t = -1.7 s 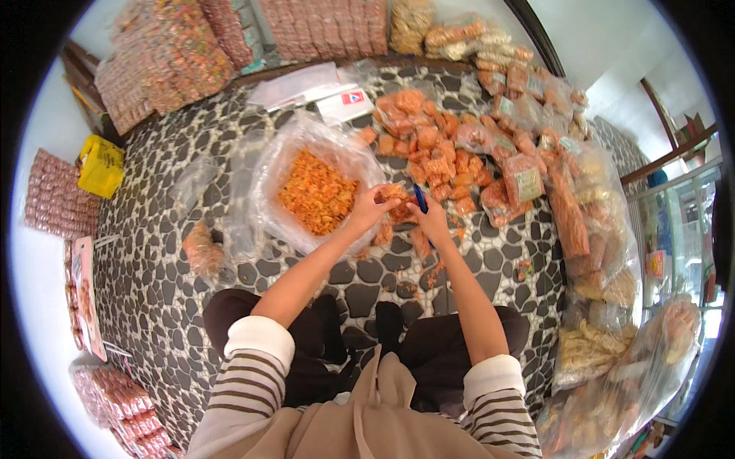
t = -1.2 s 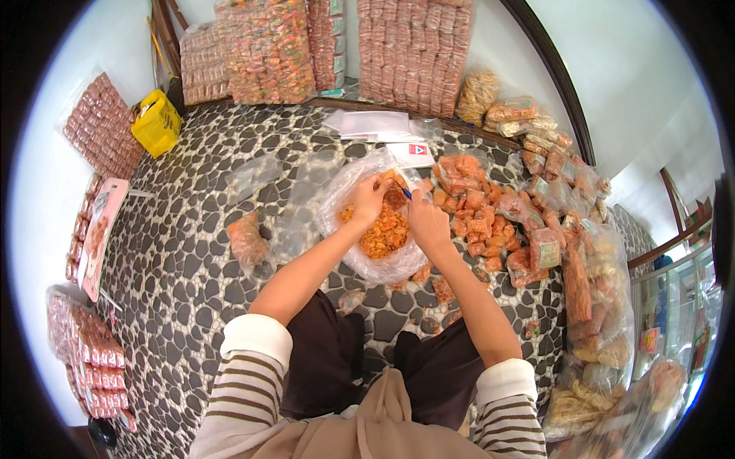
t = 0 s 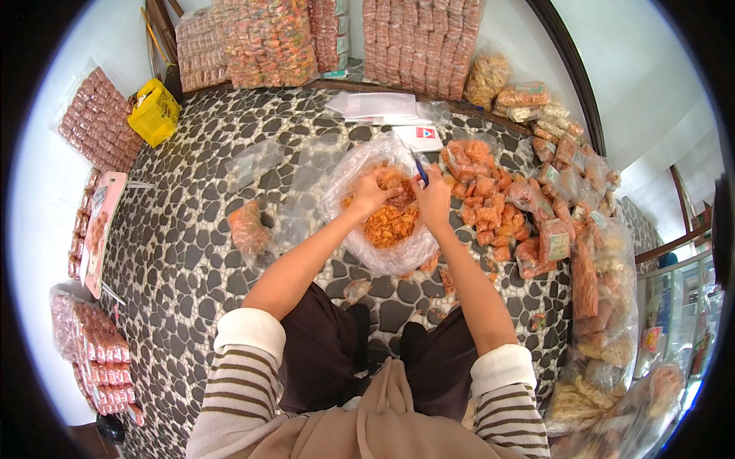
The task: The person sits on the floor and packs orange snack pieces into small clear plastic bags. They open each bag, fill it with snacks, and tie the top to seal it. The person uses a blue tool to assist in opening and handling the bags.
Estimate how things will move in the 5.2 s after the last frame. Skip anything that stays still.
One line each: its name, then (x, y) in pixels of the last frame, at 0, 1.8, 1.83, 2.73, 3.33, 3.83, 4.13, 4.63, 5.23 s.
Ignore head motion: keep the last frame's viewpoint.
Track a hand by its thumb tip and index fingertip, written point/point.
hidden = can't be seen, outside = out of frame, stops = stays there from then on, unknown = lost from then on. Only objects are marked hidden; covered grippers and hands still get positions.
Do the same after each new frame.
blue cutter knife: (421, 172) (432, 183) (431, 182) (426, 199) (496, 259) (478, 274) (485, 236) (432, 174) (424, 183)
small clear snack packet: (394, 185) (391, 177) (390, 176) (364, 195) hidden hidden hidden hidden hidden
small clear snack packet: (448, 281) (448, 281) (448, 281) (448, 281) (448, 281) (449, 280) (465, 238) (415, 173) (384, 164)
left hand: (397, 189)/(390, 171) (373, 172)/(375, 171) (372, 173)/(375, 171) (355, 192)/(348, 186) (440, 254)/(440, 247) (449, 288)/(447, 265) (467, 245)/(463, 227) (410, 158)/(408, 158) (372, 151)/(375, 153)
right hand: (415, 180)/(421, 178) (415, 177)/(415, 180) (413, 177)/(414, 180) (411, 191)/(412, 193) (488, 260)/(491, 261) (477, 276)/(479, 275) (471, 240)/(479, 232) (434, 186)/(443, 177) (422, 193)/(430, 190)

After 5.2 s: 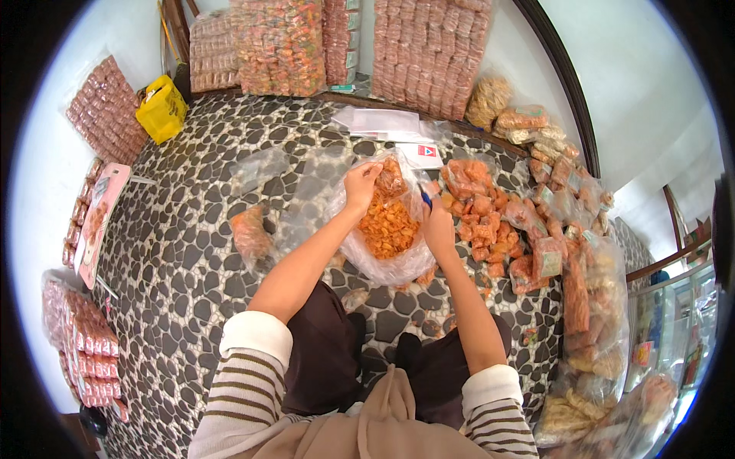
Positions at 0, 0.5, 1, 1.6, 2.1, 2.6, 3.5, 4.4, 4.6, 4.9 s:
blue cutter knife: (426, 199) (432, 192) (413, 191) (430, 193) (432, 191) (428, 193) (426, 217) stops
small clear snack packet: (389, 178) (405, 197) (395, 195) (397, 191) (405, 198) (405, 204) (399, 197) stops
left hand: (379, 165)/(381, 167) (412, 198)/(404, 182) (390, 180)/(388, 179) (390, 175)/(390, 176) (412, 202)/(407, 183) (405, 212)/(407, 202) (390, 184)/(393, 185) (384, 184)/(385, 187) (390, 194)/(386, 187) (393, 199)/(390, 189)
right hand: (423, 208)/(431, 205) (419, 195)/(426, 194) (415, 200)/(424, 197) (418, 200)/(427, 200) (424, 196)/(431, 190) (419, 200)/(424, 201) (419, 194)/(412, 201) (410, 197)/(413, 203) (410, 202)/(415, 210) (411, 204)/(413, 207)

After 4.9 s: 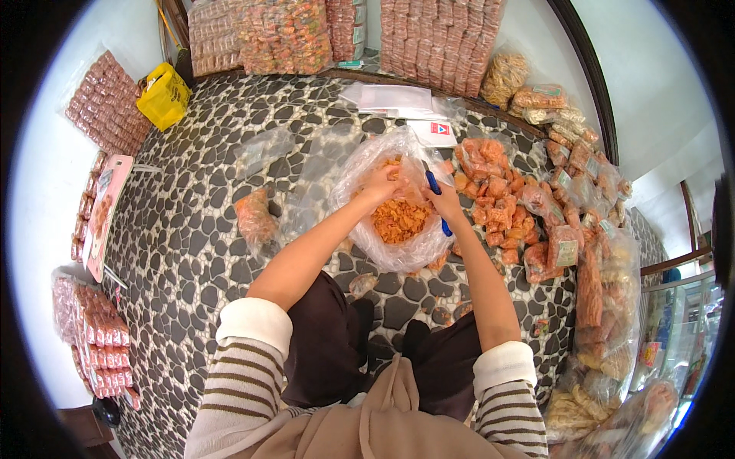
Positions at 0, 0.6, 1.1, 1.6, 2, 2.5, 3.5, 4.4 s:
blue cutter knife: (438, 196) (486, 260) (470, 270) (492, 204) (447, 178) (455, 196) (445, 175) (452, 189)
small clear snack packet: (409, 182) (353, 290) stops
small clear snack packet: (438, 260) (438, 260) (428, 254) (466, 206) (420, 170) (393, 148) (421, 184) (423, 193)
left hand: (403, 180)/(400, 170) (417, 230)/(421, 221) (434, 266)/(439, 250) (468, 210)/(464, 195) (419, 158)/(417, 149) (382, 139)/(381, 135) (418, 191)/(419, 169) (408, 186)/(408, 179)
right hand: (422, 186)/(424, 189) (479, 246)/(477, 247) (465, 271)/(466, 271) (479, 211)/(482, 209) (447, 183)/(457, 181) (445, 193)/(453, 191) (439, 180)/(444, 180) (438, 182)/(443, 184)

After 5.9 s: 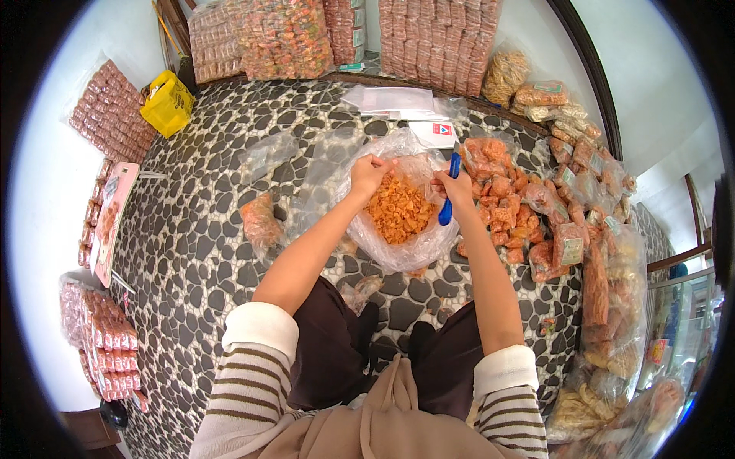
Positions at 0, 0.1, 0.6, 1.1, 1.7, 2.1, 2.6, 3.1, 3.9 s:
blue cutter knife: (450, 186) (449, 172) (435, 218) (501, 271) (484, 276) (485, 213) (436, 177) (439, 173) (452, 172)
small clear snack packet: (411, 174) (418, 176) (400, 191) (376, 294) stops
small clear snack packet: hidden hidden hidden (485, 276) (477, 270) (472, 210) (418, 169) (410, 171) (419, 189)
left hand: (399, 165)/(389, 173) (401, 164)/(393, 175) (394, 181)/(384, 183) (420, 247)/(419, 234) (446, 269)/(447, 251) (471, 206)/(468, 207) (416, 163)/(415, 158) (406, 162)/(405, 160) (421, 188)/(413, 169)
right hand: (436, 174)/(438, 179) (436, 176)/(440, 181) (422, 205)/(425, 212) (493, 273)/(497, 276) (471, 278)/(487, 277) (468, 222)/(487, 212) (436, 188)/(445, 187) (428, 179)/(438, 174) (437, 177)/(442, 177)

